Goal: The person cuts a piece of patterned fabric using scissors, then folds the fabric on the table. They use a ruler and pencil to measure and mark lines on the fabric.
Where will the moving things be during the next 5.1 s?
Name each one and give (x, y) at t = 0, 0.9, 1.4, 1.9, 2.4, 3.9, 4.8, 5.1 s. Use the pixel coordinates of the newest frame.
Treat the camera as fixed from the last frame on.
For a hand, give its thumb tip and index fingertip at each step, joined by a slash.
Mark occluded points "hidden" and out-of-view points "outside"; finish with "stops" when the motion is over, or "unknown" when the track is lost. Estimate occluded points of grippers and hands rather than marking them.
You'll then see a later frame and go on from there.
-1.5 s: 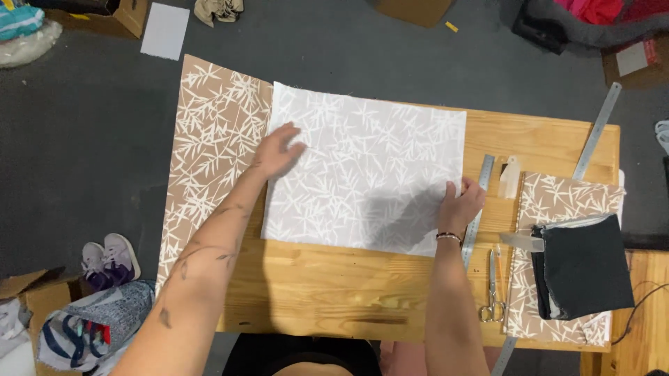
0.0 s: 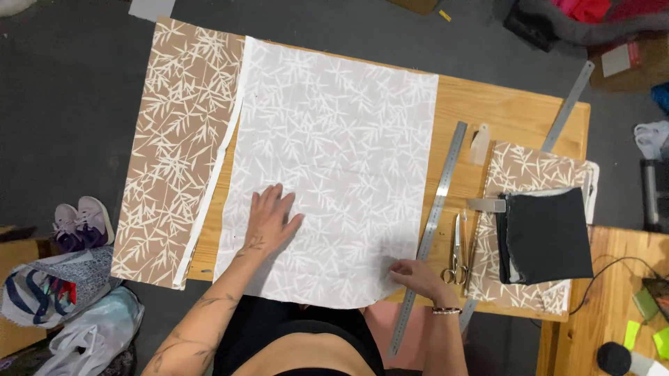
steel ruler: (429, 235) (429, 235) (429, 235) (429, 235) (421, 251) (405, 240) stops
orange pencil with clear cap: (465, 240) (465, 240) (465, 240) (465, 240) (465, 240) (465, 240) (440, 242) (433, 279)
left hand: (303, 215)/(294, 196) (303, 183)/(282, 152) (285, 227)/(267, 201) (327, 288)/(339, 260) (324, 296)/(322, 288) (307, 319)/(316, 322) (379, 238)/(386, 233) (406, 219)/(410, 181)
right hand: (386, 274)/(390, 271) (371, 188)/(393, 167) (373, 233)/(396, 216) (444, 276)/(451, 275) (426, 294)/(428, 301) (434, 319)/(432, 322) (444, 259)/(451, 257) (446, 287)/(453, 287)

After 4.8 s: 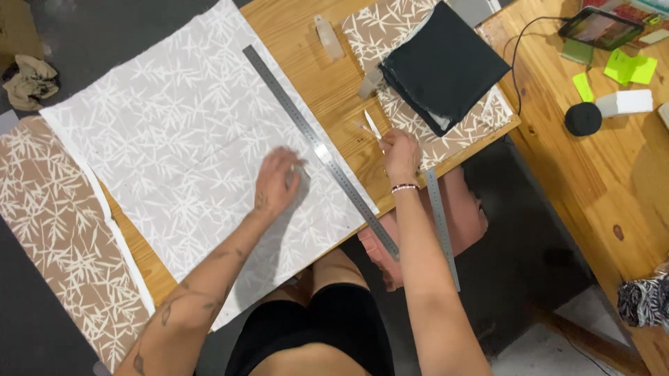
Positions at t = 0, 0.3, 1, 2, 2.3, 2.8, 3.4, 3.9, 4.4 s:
orange pencil with clear cap: (376, 135) (388, 166) (392, 206) (392, 207) (390, 207) (406, 211) (391, 212) (396, 224) (417, 221)
left hand: (298, 172)/(301, 164) (309, 138)/(284, 104) (317, 143)/(294, 108) stops
right hand: (381, 144)/(385, 138) (390, 163)/(393, 158) (371, 205)/(378, 192) (370, 215)/(374, 199) (368, 214)/(373, 199) (399, 194)/(402, 190) (384, 198)/(386, 195) (396, 210)/(392, 204) (415, 203)/(410, 197)

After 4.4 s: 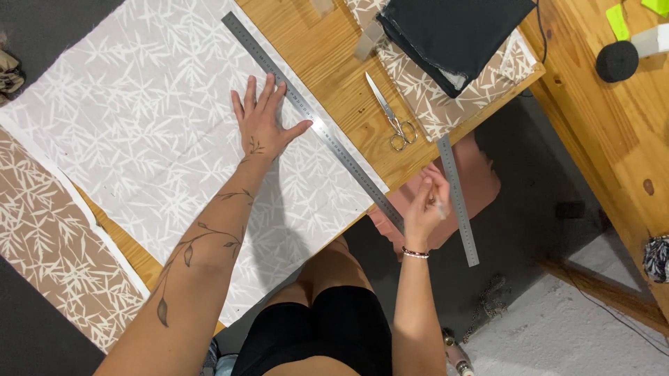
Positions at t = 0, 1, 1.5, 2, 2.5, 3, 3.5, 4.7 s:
steel ruler: (318, 125) (305, 126) (302, 125) (302, 113) (314, 111) (281, 143) (167, 236) (189, 252)
orange pencil with clear cap: (436, 198) outside outside (284, 17) (382, 204) (348, 262) (253, 330) (271, 318)
left hand: (314, 121)/(285, 82) (310, 129)/(286, 93) (309, 127)/(284, 88) (307, 121)/(281, 85) (208, 181)/(187, 158) (185, 227)/(158, 201) (161, 226)/(140, 203) (192, 252)/(146, 202)
right hand: (432, 179)/(426, 172) (235, 0)/outside (233, 3)/(233, 3) (272, 16)/(274, 22) (369, 191)/(391, 173) (328, 248)/(343, 223) (249, 306)/(243, 288) (257, 310)/(246, 299)

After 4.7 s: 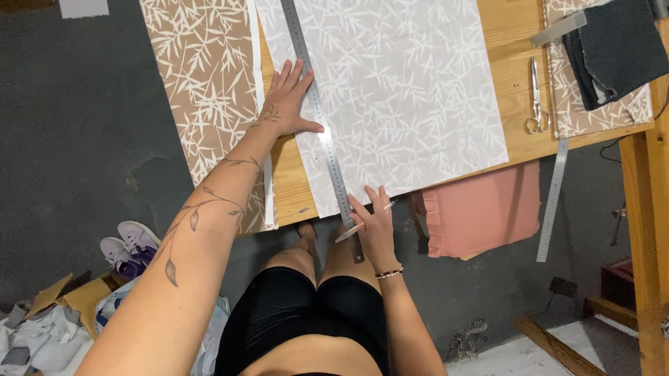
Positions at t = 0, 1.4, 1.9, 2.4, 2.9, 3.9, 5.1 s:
orange pencil with clear cap: (364, 223) (366, 224) (366, 224) (366, 223) (365, 223) (365, 224) outside
left hand: (324, 133)/(310, 69) (328, 142)/(314, 83) (328, 141)/(313, 82) (328, 140)/(313, 81) (327, 141)/(312, 82) (326, 143)/(313, 86) (326, 147)/(308, 91)
right hand: (353, 212)/(348, 198) (356, 216)/(358, 193) (354, 215)/(356, 195) (353, 214)/(355, 195) (353, 214)/(355, 196) (355, 214)/(353, 197) outside

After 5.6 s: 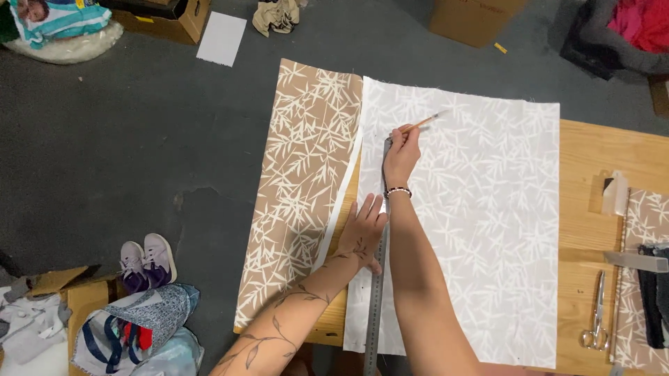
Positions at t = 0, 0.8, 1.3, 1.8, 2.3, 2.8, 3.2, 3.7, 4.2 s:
steel ruler: (379, 261) (383, 254) (454, 273) (466, 170) (463, 157) (468, 155) stops
orange pencil with clear cap: (419, 124) outside outside (557, 198) (534, 187) (544, 182) (550, 185) (546, 194) (542, 194)
left hand: (382, 273)/(381, 222) (385, 279)/(386, 214) (435, 247)/(440, 208) (412, 167)/(399, 154) (420, 167)/(392, 149) (422, 169)/(397, 146) stops
right hand: (398, 129)/(400, 129) (413, 359)/(417, 351) outside/(513, 363) (543, 189)/(549, 176) (535, 173)/(532, 163) (549, 165)/(544, 156) (552, 179)/(548, 161) (545, 185)/(550, 165) (541, 185)/(546, 165)

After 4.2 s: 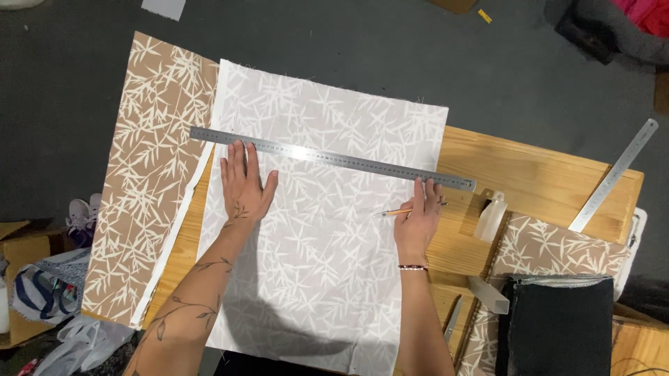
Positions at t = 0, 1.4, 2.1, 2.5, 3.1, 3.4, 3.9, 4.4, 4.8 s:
orange pencil with clear cap: (410, 210) (411, 210) (410, 211) (411, 210) (260, 131) (238, 123) (236, 124) (297, 142) (384, 158)
left hand: (276, 171)/(251, 144) (276, 173)/(251, 145) (279, 170)/(250, 145) (311, 154)/(251, 144) (294, 159)/(250, 147) (275, 157)/(245, 140) (274, 156)/(244, 139) (302, 163)/(249, 145) (312, 158)/(250, 145)
right hand: (413, 200)/(417, 179) (413, 199)/(418, 180) (416, 202)/(418, 180) (415, 203)/(418, 183) (251, 129)/(253, 124) (225, 128)/(230, 123) (224, 129)/(229, 126) (283, 145)/(286, 142) (368, 161)/(370, 155)

